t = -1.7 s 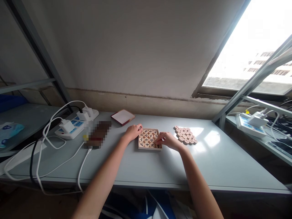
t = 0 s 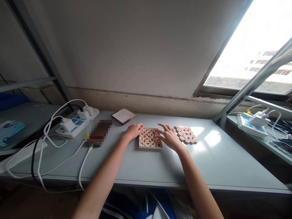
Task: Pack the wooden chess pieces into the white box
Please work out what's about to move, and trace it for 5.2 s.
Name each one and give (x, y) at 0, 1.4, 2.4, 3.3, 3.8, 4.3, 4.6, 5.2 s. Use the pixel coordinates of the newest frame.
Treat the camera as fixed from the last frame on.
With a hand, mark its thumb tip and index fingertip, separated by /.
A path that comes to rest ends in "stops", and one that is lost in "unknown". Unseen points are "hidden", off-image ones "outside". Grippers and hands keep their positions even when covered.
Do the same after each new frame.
round wooden chess piece: hidden (169, 131) (147, 132) stops
round wooden chess piece: hidden hidden hidden hidden (167, 131) (159, 130) (150, 132) (151, 133)
right hand: (157, 135)/(154, 132) (167, 130)/(165, 127) (150, 134)/(149, 131) (168, 128)/(169, 124) (169, 131)/(165, 128) (158, 131)/(156, 127) (152, 134)/(148, 131) (155, 133)/(151, 127)

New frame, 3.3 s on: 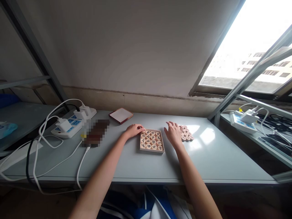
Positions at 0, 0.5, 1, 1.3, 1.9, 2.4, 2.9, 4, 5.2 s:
round wooden chess piece: hidden (165, 129) (157, 129) (148, 131) stops
round wooden chess piece: hidden hidden hidden hidden hidden (169, 129) (164, 129) (154, 131) (153, 132)
right hand: (165, 127)/(166, 123) (166, 130)/(162, 127) (156, 129)/(154, 126) (149, 133)/(146, 129) (152, 131)/(149, 126) (171, 132)/(168, 128) (165, 130)/(161, 125) (153, 132)/(151, 131) (162, 129)/(160, 126)

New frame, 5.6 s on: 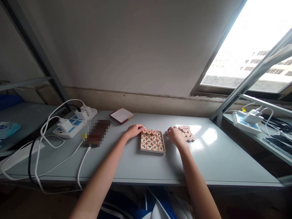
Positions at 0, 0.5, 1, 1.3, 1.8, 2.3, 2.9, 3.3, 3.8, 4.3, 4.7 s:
round wooden chess piece: (168, 132) (162, 130) (159, 132) stops
round wooden chess piece: hidden hidden hidden hidden hidden hidden hidden (172, 131) (168, 132) (150, 132) (145, 134)
right hand: (167, 132)/(167, 132) (161, 130)/(161, 129) (159, 134)/(158, 132) (159, 134)/(158, 132) (158, 134)/(159, 132) (162, 130)/(162, 128) (172, 131)/(172, 128) (174, 131)/(173, 130) (169, 131)/(169, 132) (149, 134)/(149, 131) (145, 136)/(145, 133)

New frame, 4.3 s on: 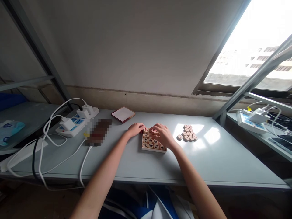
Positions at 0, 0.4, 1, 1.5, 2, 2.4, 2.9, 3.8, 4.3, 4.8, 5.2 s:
round wooden chess piece: (151, 131) (146, 134) stops
round wooden chess piece: (180, 137) (180, 137) (171, 133) (165, 130) (153, 133) (151, 134) stops
right hand: (151, 134)/(151, 130) (147, 135)/(146, 133) (165, 128)/(169, 128) (164, 129)/(166, 129) (152, 136)/(154, 134) (151, 135)/(150, 132) (151, 135)/(151, 133) (186, 133)/(185, 132) unknown

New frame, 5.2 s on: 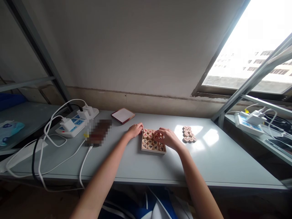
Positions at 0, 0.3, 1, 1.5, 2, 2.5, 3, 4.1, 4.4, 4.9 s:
round wooden chess piece: hidden hidden hidden hidden hidden hidden (176, 134) (165, 131) (162, 135) (161, 137)
right hand: (155, 138)/(154, 136) (157, 137)/(159, 136) (159, 134)/(160, 134) (160, 133)/(160, 133) (160, 133)/(160, 133) (182, 133)/(183, 134) (177, 133)/(175, 133) (164, 131)/(165, 132) (161, 137)/(161, 136) (160, 140)/(160, 137)

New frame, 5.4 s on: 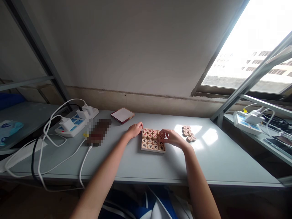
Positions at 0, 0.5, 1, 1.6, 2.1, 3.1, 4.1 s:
round wooden chess piece: hidden hidden (169, 133) (168, 131) (145, 137) (145, 140) (145, 140)
right hand: (160, 139)/(160, 137) (174, 133)/(178, 128) (169, 135)/(167, 129) (167, 131)/(167, 131) (147, 141)/(144, 138) (182, 132)/(183, 130) (172, 131)/(172, 133)

